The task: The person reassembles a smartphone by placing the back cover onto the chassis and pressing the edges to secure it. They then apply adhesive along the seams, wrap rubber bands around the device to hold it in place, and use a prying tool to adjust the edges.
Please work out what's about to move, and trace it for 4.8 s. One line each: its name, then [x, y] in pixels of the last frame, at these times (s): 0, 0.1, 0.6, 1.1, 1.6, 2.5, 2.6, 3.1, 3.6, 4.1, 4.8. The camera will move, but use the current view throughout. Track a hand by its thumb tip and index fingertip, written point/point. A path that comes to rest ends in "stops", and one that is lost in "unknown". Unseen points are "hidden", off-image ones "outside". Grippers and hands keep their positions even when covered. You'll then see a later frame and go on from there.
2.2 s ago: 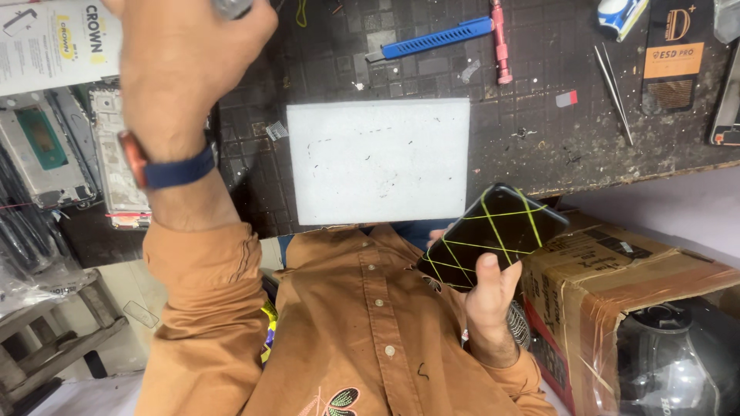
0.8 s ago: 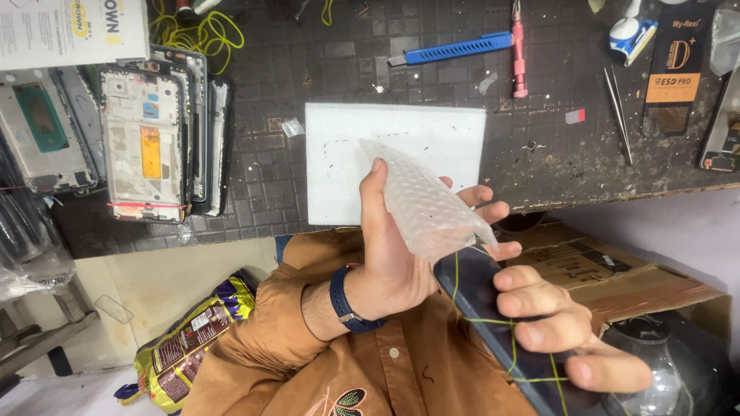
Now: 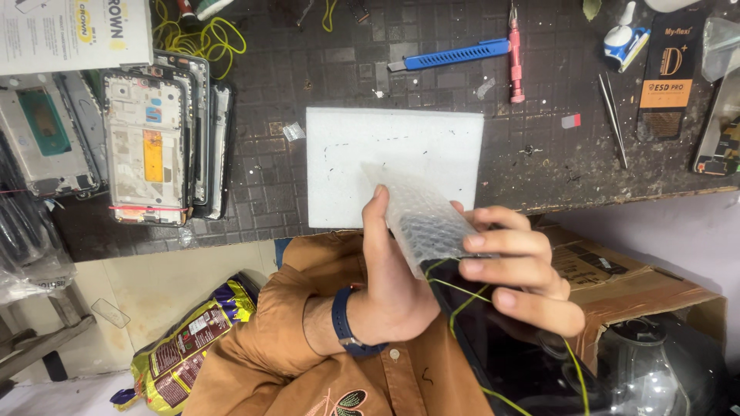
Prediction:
black smartphone wrapped in yellow rubber bands: [503, 329] [500, 329] [556, 333] [565, 195] [439, 164] [394, 154] [396, 154] [399, 163] [421, 143] [433, 137] [435, 131]
bubble wrap pouch: [419, 217] [419, 221] [384, 207] outside [278, 32] stops
white foam pad: [393, 168] [393, 168] [393, 168] [393, 168] [393, 168] [393, 168] [393, 168] [393, 168] [411, 157] [413, 149] [414, 143]
left hand: [375, 189]/[451, 201] [372, 196]/[442, 194] [326, 195]/[387, 164] [146, 5]/outside [408, 169]/[401, 136] [378, 171]/[384, 149] [383, 168]/[386, 147] [390, 176]/[392, 157] [409, 154]/[417, 139] [419, 148]/[425, 122] [413, 144]/[418, 125]
right hand: [488, 310]/[507, 291] [479, 308]/[502, 287] [699, 410]/[708, 376] [579, 209]/[560, 191] [457, 193]/[459, 147] [368, 8]/outside [355, 12]/outside [413, 4]/outside outside [464, 130]/[483, 107] [479, 145]/[478, 125]

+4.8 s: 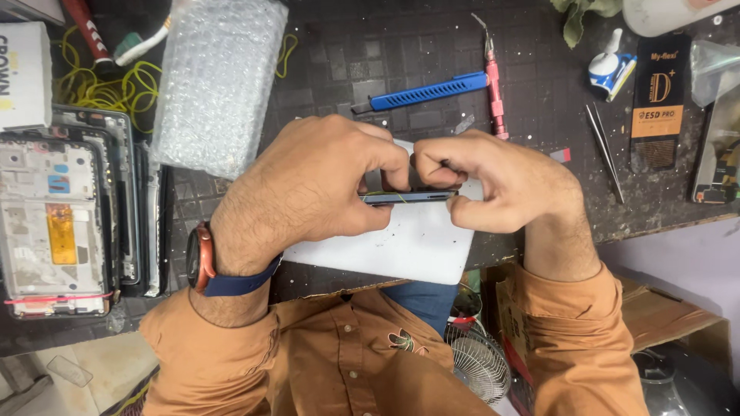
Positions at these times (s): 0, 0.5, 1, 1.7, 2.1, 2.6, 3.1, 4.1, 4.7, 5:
small black SIM tray: hidden [461, 166] [453, 154] [455, 191] [446, 195] [448, 197] hidden hidden hidden hidden
left hand: [381, 215]/[385, 195] [382, 227]/[414, 190] [379, 221]/[417, 188] [382, 220]/[409, 189] [384, 223]/[405, 191] [381, 222]/[404, 191] [381, 221]/[403, 189] [381, 223]/[407, 184] [380, 223]/[401, 183] [381, 222]/[401, 180]
right hand: [454, 209]/[451, 187] [489, 184]/[458, 173] [465, 158]/[467, 137] [463, 185]/[466, 181] [461, 192]/[464, 168] [457, 198]/[462, 181] [447, 216]/[453, 197] [454, 202]/[438, 201] [443, 202]/[416, 173] [439, 189]/[417, 175]

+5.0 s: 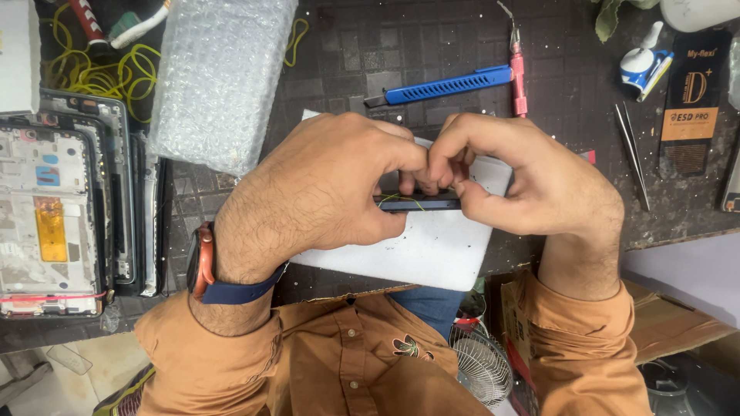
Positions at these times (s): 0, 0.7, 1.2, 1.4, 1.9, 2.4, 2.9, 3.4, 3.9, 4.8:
black smartphone wrapped in yellow rubber bands: [417, 203] [422, 200] [424, 197] [425, 197] [428, 192] [427, 196] [425, 196] [419, 197] stops
left hand: [396, 223]/[419, 178] [414, 219]/[451, 194] [414, 214]/[456, 200] [413, 206]/[453, 197] [414, 206]/[453, 184] [414, 205]/[444, 190] [419, 204]/[460, 184] [417, 205]/[449, 193] [414, 205]/[452, 192] [419, 210]/[450, 194]
right hand: [460, 189]/[438, 174] [482, 197]/[465, 181] [478, 187]/[469, 173] [479, 183]/[471, 170] [479, 182]/[469, 166] [484, 187]/[471, 173] [488, 198]/[476, 173] [485, 199]/[476, 179] [483, 188]/[472, 174] [460, 185]/[449, 174]

